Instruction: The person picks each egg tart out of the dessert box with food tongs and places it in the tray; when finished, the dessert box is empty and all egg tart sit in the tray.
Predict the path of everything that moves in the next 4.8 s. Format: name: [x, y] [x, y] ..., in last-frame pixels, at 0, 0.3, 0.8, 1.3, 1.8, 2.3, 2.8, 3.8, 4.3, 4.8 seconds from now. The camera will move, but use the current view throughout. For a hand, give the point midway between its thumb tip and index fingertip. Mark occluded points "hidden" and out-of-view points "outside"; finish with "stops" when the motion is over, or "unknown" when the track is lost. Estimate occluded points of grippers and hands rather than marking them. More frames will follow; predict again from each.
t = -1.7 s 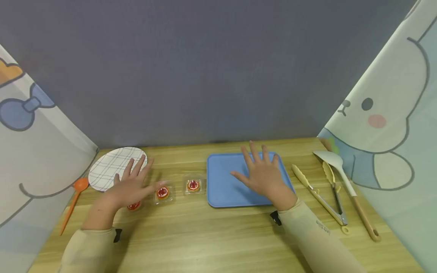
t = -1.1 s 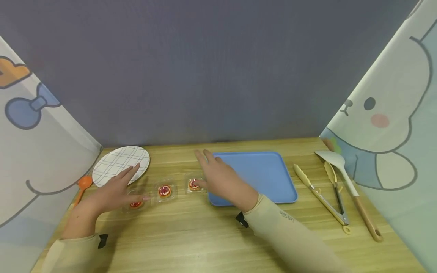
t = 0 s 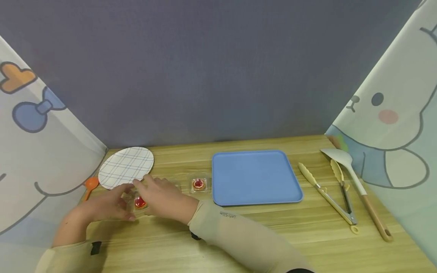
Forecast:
clear plastic dome lid: [140, 202] [140, 202] [140, 202] [138, 203] [138, 204] [139, 203] [139, 202] [140, 201] [143, 198] [154, 195]
right hand: [133, 201] [130, 207] [130, 209] [130, 210] [130, 209] [129, 211] [128, 209] [133, 208] [136, 202] [147, 199]

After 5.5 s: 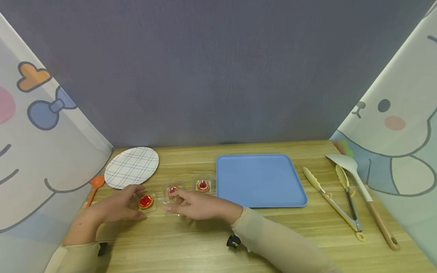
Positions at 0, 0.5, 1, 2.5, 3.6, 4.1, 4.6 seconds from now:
clear plastic dome lid: [171, 205] [176, 227] stops
left hand: [140, 206] [139, 205] [139, 205] [158, 195] [164, 198] stops
right hand: [163, 206] [167, 223] [168, 221] [172, 187] [166, 195] stops

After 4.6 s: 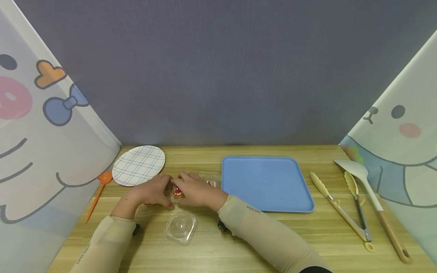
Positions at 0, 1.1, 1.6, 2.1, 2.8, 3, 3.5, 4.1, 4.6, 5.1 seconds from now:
clear plastic dome lid: [178, 191] [180, 189] [181, 187] [188, 184] [196, 184] [201, 185] [208, 190] [210, 209] [208, 223] [208, 224]
right hand: [170, 195] [171, 194] [175, 191] [182, 188] [191, 186] [195, 186] [202, 191] [204, 208] [209, 215] [210, 210]

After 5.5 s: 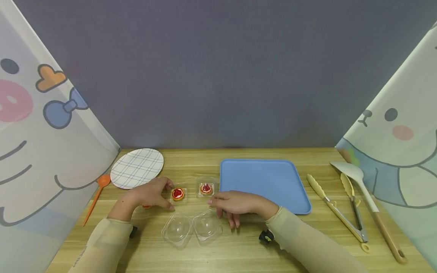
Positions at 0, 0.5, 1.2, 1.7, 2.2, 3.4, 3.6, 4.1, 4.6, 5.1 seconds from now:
clear plastic dome lid: [206, 187] [206, 187] [206, 187] [205, 187] [205, 187] [205, 186] [206, 186] [207, 183] [208, 179] [210, 177]
left hand: [169, 202] [169, 194] [194, 188] [200, 191] [202, 192] [201, 192] [200, 193] stops
right hand: [208, 209] [211, 192] [204, 186] [200, 190] [200, 190] [200, 190] [200, 190] [198, 189] [200, 186] [205, 180]

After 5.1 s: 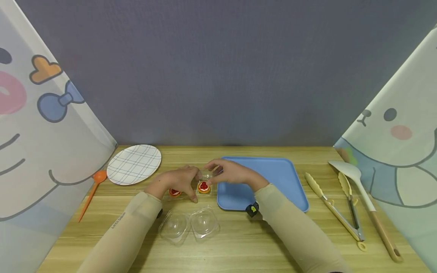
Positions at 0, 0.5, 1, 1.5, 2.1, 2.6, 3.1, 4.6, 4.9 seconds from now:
clear plastic dome lid: [208, 174] [207, 175] [183, 211] [167, 229] [158, 237] [148, 238] [145, 241] stops
left hand: [196, 194] [197, 194] [198, 187] [190, 190] [182, 186] [147, 187] [137, 200] [137, 204] [137, 204]
right hand: [204, 177] [207, 172] [179, 205] [155, 224] [149, 235] [133, 234] [132, 241] [170, 199] [208, 181]

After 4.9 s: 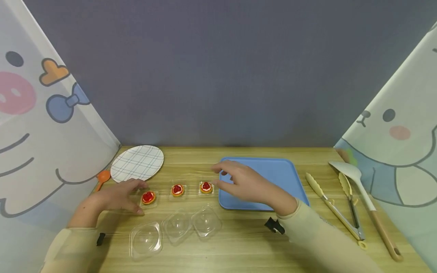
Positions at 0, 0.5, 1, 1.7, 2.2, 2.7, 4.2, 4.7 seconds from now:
yellow-tipped metal food tongs: [341, 207] [341, 207] [341, 207] [341, 207] [340, 206] [339, 206] [343, 200] [332, 188]
right hand: [210, 180] [262, 171] [309, 172] [346, 189] unknown

